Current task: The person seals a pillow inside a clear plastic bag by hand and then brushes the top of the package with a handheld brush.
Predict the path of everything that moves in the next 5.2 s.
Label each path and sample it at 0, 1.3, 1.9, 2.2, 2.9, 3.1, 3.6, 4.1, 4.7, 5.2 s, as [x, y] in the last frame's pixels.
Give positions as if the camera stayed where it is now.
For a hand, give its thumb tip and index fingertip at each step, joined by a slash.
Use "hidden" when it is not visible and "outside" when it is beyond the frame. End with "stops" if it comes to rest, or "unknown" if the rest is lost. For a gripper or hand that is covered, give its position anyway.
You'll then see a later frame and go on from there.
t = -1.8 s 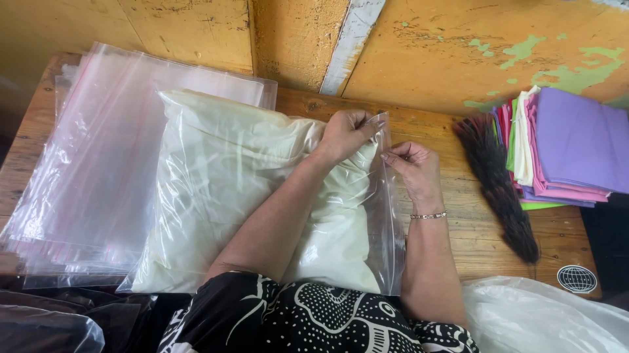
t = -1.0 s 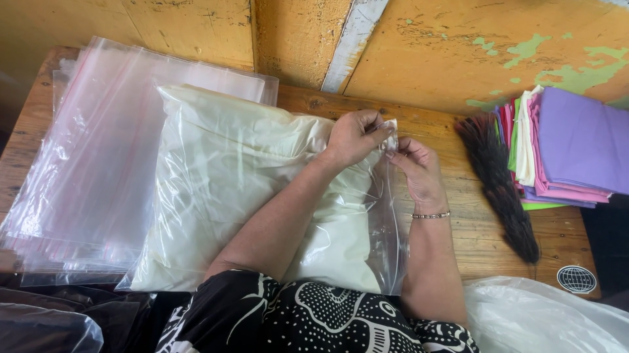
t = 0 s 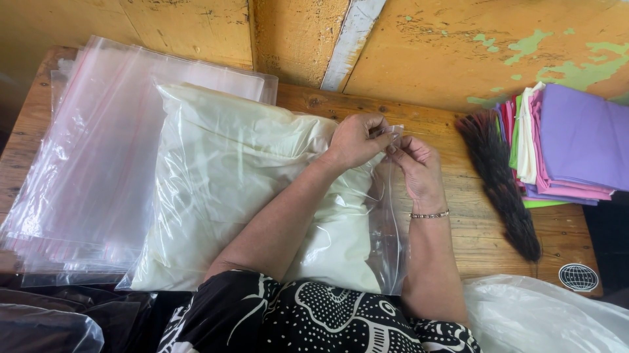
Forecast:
left hand: [390, 136]/[388, 140] [389, 125]/[390, 127] [388, 126]/[390, 126] [391, 128]/[393, 129] [391, 132]/[395, 133] [393, 134]/[397, 135] [393, 135]/[396, 137] [394, 135]/[396, 137] [394, 134]/[400, 132] [391, 153]/[392, 137]
right hand: [386, 146]/[389, 147] [392, 147]/[393, 141] [389, 142]/[390, 141] [387, 141]/[390, 137] [390, 140]/[396, 136] [390, 141]/[398, 138] [390, 142]/[402, 139] [391, 140]/[396, 137] [391, 139]/[394, 137] [395, 145]/[401, 135]

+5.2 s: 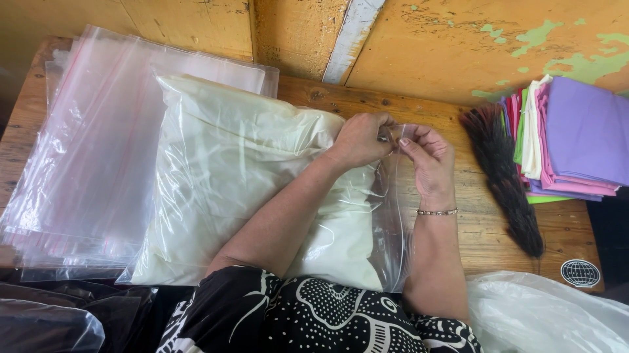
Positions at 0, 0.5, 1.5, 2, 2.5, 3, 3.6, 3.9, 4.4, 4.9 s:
left hand: [394, 148]/[396, 131] [402, 152]/[396, 141] [391, 132]/[393, 132] [396, 127]/[395, 130] [394, 133]/[391, 132] [398, 135]/[395, 134] [393, 138]/[384, 136] [392, 135]/[384, 136] [393, 139]/[385, 134] [392, 134]/[384, 128]
right hand: [399, 140]/[405, 129] [400, 135]/[405, 132] [413, 133]/[412, 126] [389, 138]/[390, 141] [390, 138]/[392, 139] [393, 137]/[394, 137] [387, 144]/[391, 144] stops

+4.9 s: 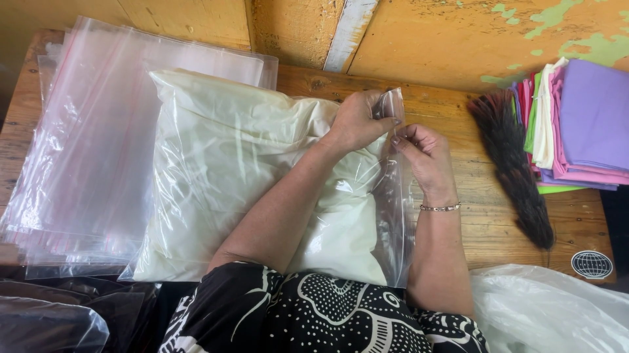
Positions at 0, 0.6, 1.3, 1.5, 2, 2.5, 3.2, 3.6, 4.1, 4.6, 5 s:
white pillow in clear plastic bag: [266, 176] [266, 176] [264, 175] [264, 175] [264, 173] [263, 173] [266, 172] [278, 157] [283, 164] [289, 158] [285, 151]
left hand: [394, 123]/[386, 117] [392, 129]/[386, 117] [396, 128]/[386, 105] [398, 125]/[385, 102] [391, 117]/[386, 90] [389, 115]/[384, 87] [436, 119]/[440, 84] [521, 99]/[540, 83] [398, 178]/[393, 141] [403, 177]/[398, 133] [425, 133]/[426, 122]
right hand: [386, 138]/[390, 137] [389, 138]/[393, 136] [384, 142]/[387, 144] [387, 140]/[391, 143] [389, 143]/[391, 146] [386, 150]/[386, 153] [387, 140]/[404, 150] [405, 130]/[410, 134] [402, 131]/[405, 133] [407, 130]/[412, 134] [420, 113]/[415, 117]

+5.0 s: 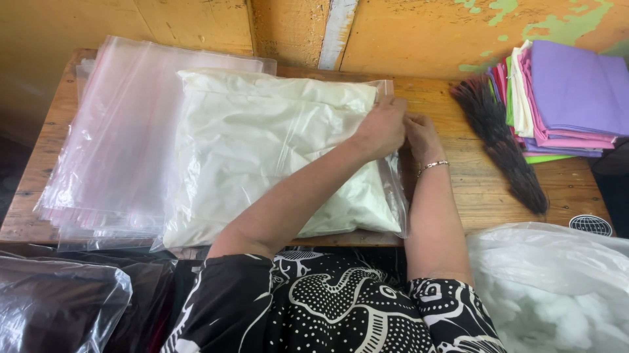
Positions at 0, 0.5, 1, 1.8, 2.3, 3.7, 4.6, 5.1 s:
left hand: [399, 124]/[398, 116] [375, 125]/[379, 119] [378, 121]/[381, 115] [393, 123]/[390, 127] [401, 129]/[393, 116] [385, 131]/[389, 118] [377, 132]/[387, 120] [376, 143]/[382, 108]
right hand: [400, 116]/[396, 119] [391, 128]/[395, 132] [384, 160]/[387, 163] [395, 179]/[400, 175] [406, 205]/[410, 199] [405, 223]/[415, 214] [388, 144]/[391, 145] [389, 141]/[391, 141]

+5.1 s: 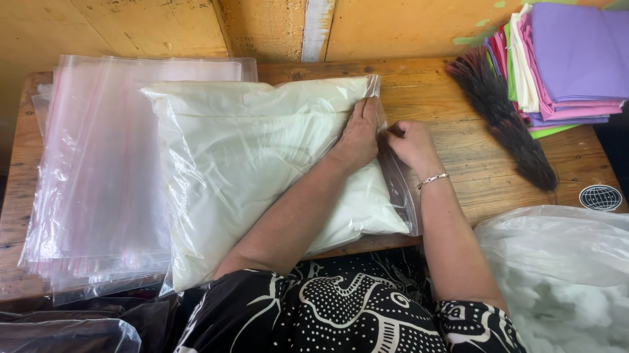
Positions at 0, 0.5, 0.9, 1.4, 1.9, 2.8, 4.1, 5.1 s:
left hand: [370, 139]/[372, 100] [371, 131]/[370, 97] [372, 131]/[376, 99] [372, 129]/[376, 104] [371, 133]/[376, 117] [372, 132]/[380, 114] stops
right hand: [384, 135]/[386, 134] [380, 126]/[380, 127] [385, 126]/[385, 126] [378, 126]/[382, 129] [383, 127]/[385, 128] [379, 118]/[378, 117] [377, 112]/[375, 112] [380, 127]/[381, 130]

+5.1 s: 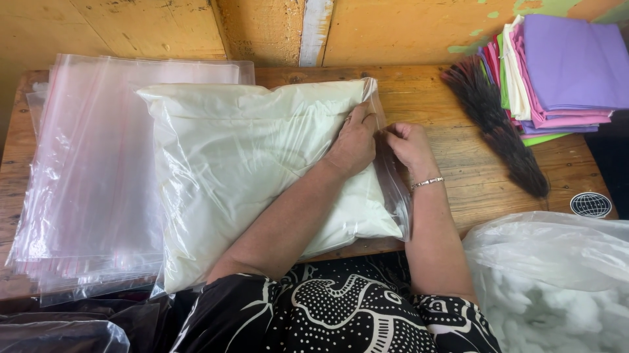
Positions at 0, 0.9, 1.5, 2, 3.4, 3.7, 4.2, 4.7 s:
left hand: [369, 135]/[375, 117] [365, 138]/[372, 117] [386, 118]/[361, 101] [360, 105]/[359, 97] [370, 132]/[368, 132] [366, 133]/[367, 133] [368, 128]/[366, 128] [370, 134]/[369, 133]
right hand: [378, 133]/[378, 135] [378, 133]/[375, 134] [364, 132]/[365, 131] [360, 144]/[363, 142] [374, 152]/[375, 152] [377, 151]/[376, 151] [377, 147]/[377, 147] [378, 154]/[377, 152]

